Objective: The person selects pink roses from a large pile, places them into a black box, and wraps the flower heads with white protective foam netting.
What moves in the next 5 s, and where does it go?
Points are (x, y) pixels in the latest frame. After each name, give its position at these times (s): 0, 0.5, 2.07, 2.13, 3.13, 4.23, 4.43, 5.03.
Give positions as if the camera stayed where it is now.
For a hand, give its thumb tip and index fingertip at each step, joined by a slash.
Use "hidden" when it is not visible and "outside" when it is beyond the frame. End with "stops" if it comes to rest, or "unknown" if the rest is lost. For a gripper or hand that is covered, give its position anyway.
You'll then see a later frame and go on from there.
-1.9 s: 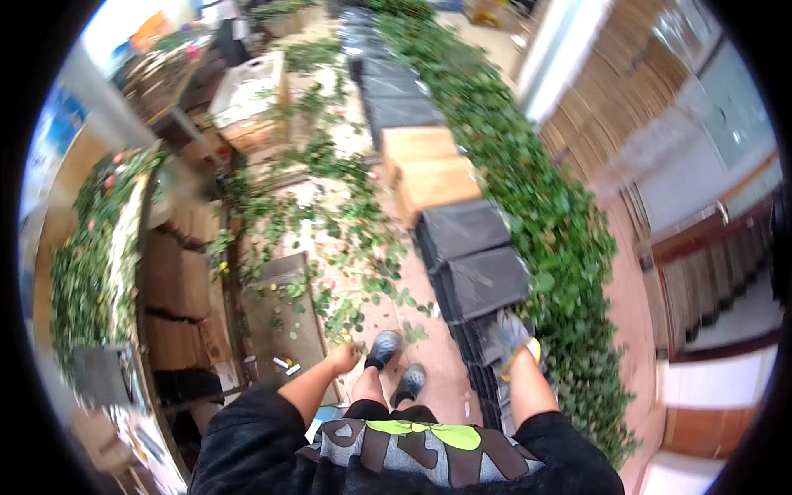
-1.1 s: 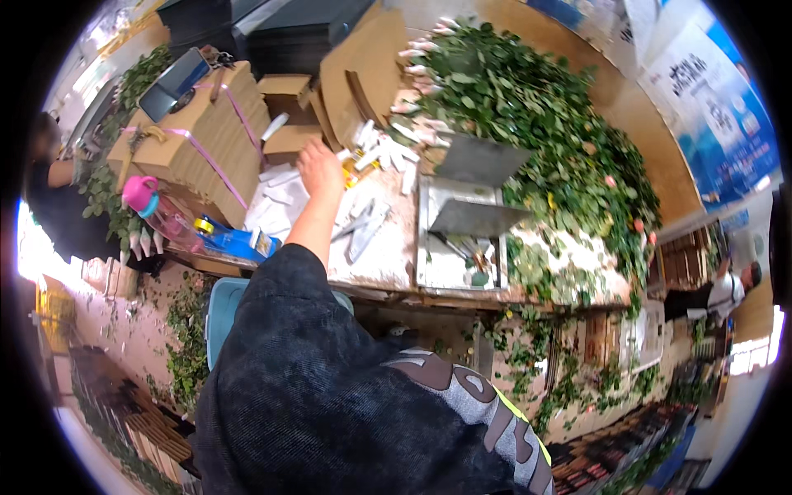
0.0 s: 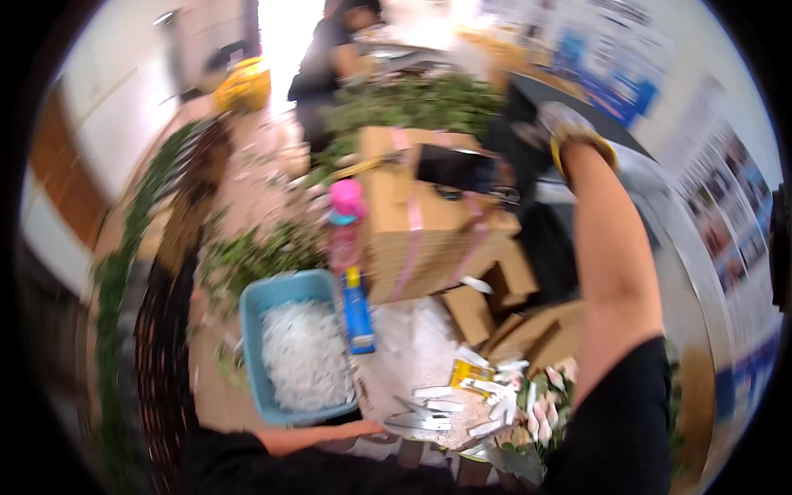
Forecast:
black corrugated wrapping sheet: (563, 109) (699, 339) (509, 485) (504, 483) (500, 485) (528, 470) stops
small brown cardboard piece: (494, 347) (534, 384) (496, 470) (488, 468) (483, 467) (487, 475) (483, 469) (491, 464)
single long-stemmed pink rose: hidden hidden hidden hidden hidden (690, 404) (612, 480) (485, 482)
left hand: (384, 440)/(389, 437) (522, 397)/(512, 396) (452, 454)/(474, 448) (454, 449)/(470, 444) (445, 475)/(481, 474) (440, 474)/(475, 470) (451, 464)/(470, 463) (415, 467)/(444, 472)

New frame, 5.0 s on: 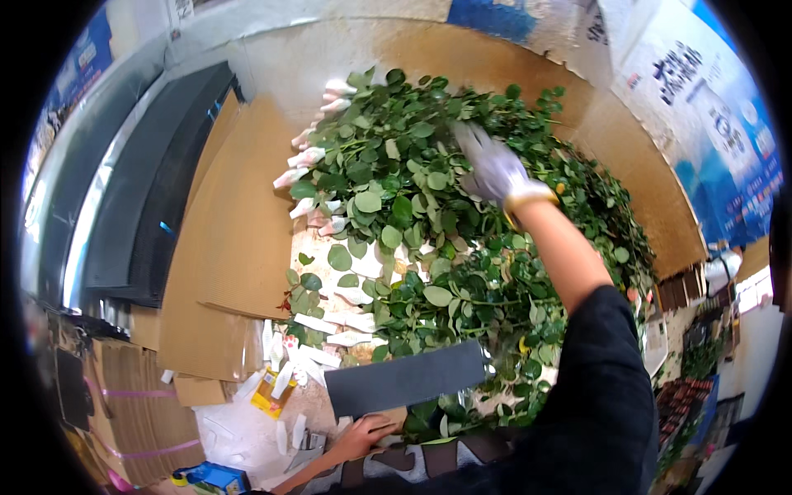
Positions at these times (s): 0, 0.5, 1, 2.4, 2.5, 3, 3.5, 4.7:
small bunch of pink roses: (384, 161) (359, 172) (380, 224) (656, 182) (610, 169) (456, 135) (685, 103) (392, 171)
left hand: (384, 448)/(396, 426) (387, 461)/(393, 439) (380, 443)/(394, 422) (320, 189)/(324, 188) (308, 202)/(310, 204) (309, 208)/(309, 183) (312, 270)/(311, 254) (329, 265)/(331, 257)
right hand: (470, 173)/(463, 133) (417, 154)/(419, 156) (454, 199)/(451, 195) outside outside/(507, 16) (455, 130)/(453, 108) (701, 47)/(684, 30) (416, 132)/(403, 111)

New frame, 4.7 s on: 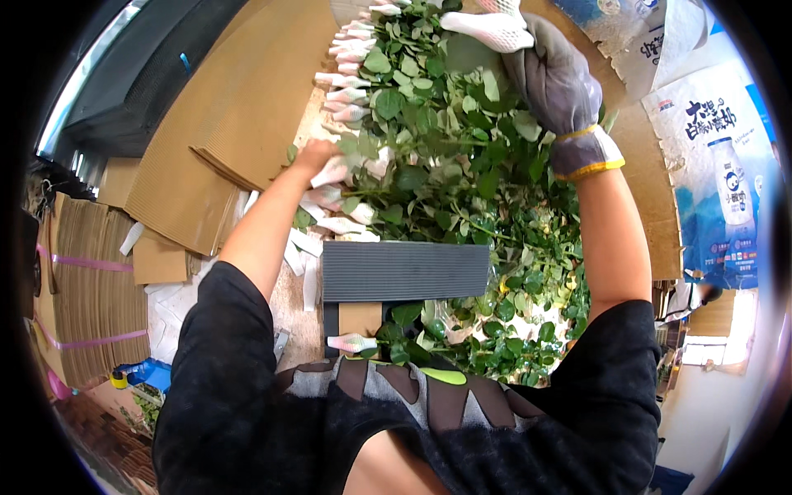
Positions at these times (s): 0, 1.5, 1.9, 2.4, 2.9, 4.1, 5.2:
small bunch of pink roses: (495, 49) (719, 164) (703, 109) (411, 248) (355, 221) (528, 167) (754, 261)
white foam net sleeve: hidden hidden hidden (436, 225) (388, 210) hidden hidden
white foam net sleeve: hidden hidden hidden (378, 281) (335, 269) (235, 356) hidden
left hand: (337, 153)/(340, 147) (320, 193)/(338, 182) (319, 108)/(320, 94) (371, 311)/(315, 213) (168, 376)/(129, 366) (249, 365)/(223, 350) (349, 343)/(352, 318)

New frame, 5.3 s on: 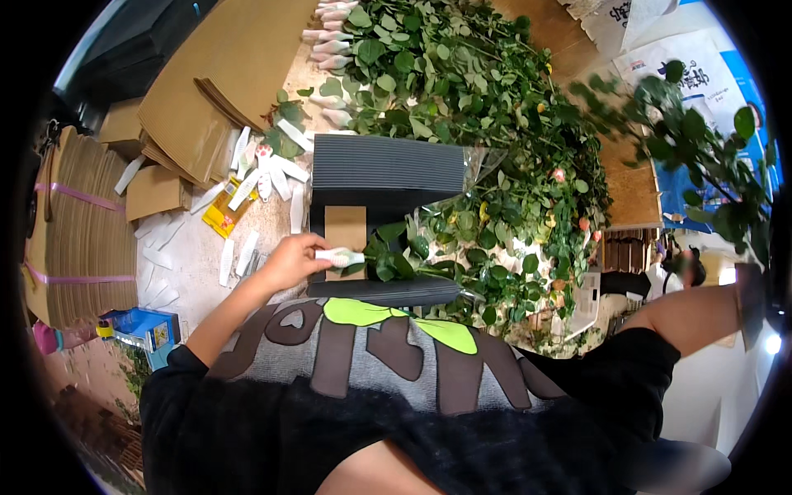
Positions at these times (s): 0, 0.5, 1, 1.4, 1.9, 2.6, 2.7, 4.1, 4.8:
single long-stemmed pink rose: (358, 257) (411, 243) (457, 273) (454, 268) (457, 276) (408, 222) (397, 217) (325, 138) (428, 222)
small bunch of pink roses: (705, 155) (475, 252) (497, 281) (511, 274) (512, 277) (722, 389) (718, 398) (589, 433) (414, 248)
left hand: (328, 263)/(329, 251) (376, 239)/(367, 235) (426, 279)/(408, 264) (431, 275)/(412, 261) (435, 281)/(417, 266) (336, 188)/(341, 193) (326, 182)/(337, 187) (282, 107)/(291, 113) (368, 174)/(387, 180)
right hand: (754, 167)/(759, 151) (459, 261)/(472, 212) (457, 306)/(471, 242) (459, 289)/(467, 244) (459, 289)/(469, 239) (724, 380)/(727, 372) (719, 388)/(722, 382) (593, 423)/(590, 425) (463, 247)/(449, 214)

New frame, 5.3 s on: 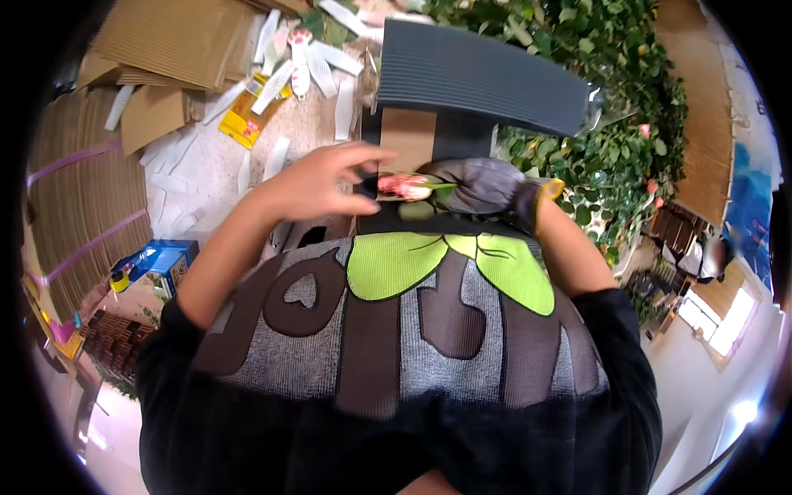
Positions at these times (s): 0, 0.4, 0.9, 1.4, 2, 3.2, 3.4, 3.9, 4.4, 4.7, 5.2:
single long-stemmed pink rose: (421, 189) (409, 189) (415, 192) (406, 190) stops
small bunch of pink roses: (415, 184) (439, 154) (421, 180) (415, 179) (408, 176) stops
left hand: (364, 208)/(386, 155) (388, 207)/(407, 187) (369, 190)/(382, 161) (363, 189)/(372, 155) (384, 204)/(392, 174) (361, 189)/(375, 177) (356, 184)/(369, 172) (290, 109)/(287, 110) (338, 9)/outside outside outside
right hand: (443, 195)/(439, 186) (475, 176)/(462, 169) (513, 193)/(513, 143) (521, 191)/(518, 174) (537, 205)/(535, 186) outside outside unknown

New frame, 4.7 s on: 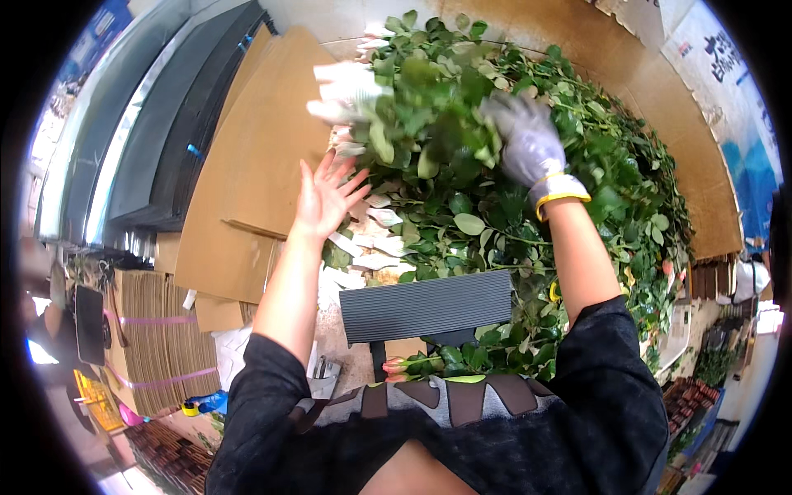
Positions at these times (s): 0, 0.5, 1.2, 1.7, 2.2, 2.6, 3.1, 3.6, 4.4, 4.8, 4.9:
leafy bunch of netted rosebuds: (402, 105) (364, 171) (388, 178) (388, 214) hidden (739, 150) hidden hidden (311, 446) (276, 413) (279, 417)
netted rose stems: hidden hidden hidden hidden (380, 216) (431, 148) (427, 134) (350, 188) hidden hidden hidden
white foam net sleeve: hidden hidden hidden hidden hidden hidden hidden hidden (327, 404) (280, 445) hidden
left hand: (308, 162)/(335, 154) (315, 187)/(350, 174) (347, 191)/(355, 178) (327, 191)/(346, 178) (293, 206)/(322, 191) (254, 112)/(351, 82) (361, 130)/(360, 120) (332, 189)/(318, 183) (269, 485)/(250, 477) (281, 468)/(263, 457) (271, 451)/(251, 434)
right hand: (501, 139)/(482, 110) (390, 177)/(384, 161) (413, 174)/(393, 158) (426, 213)/(416, 197) unknown

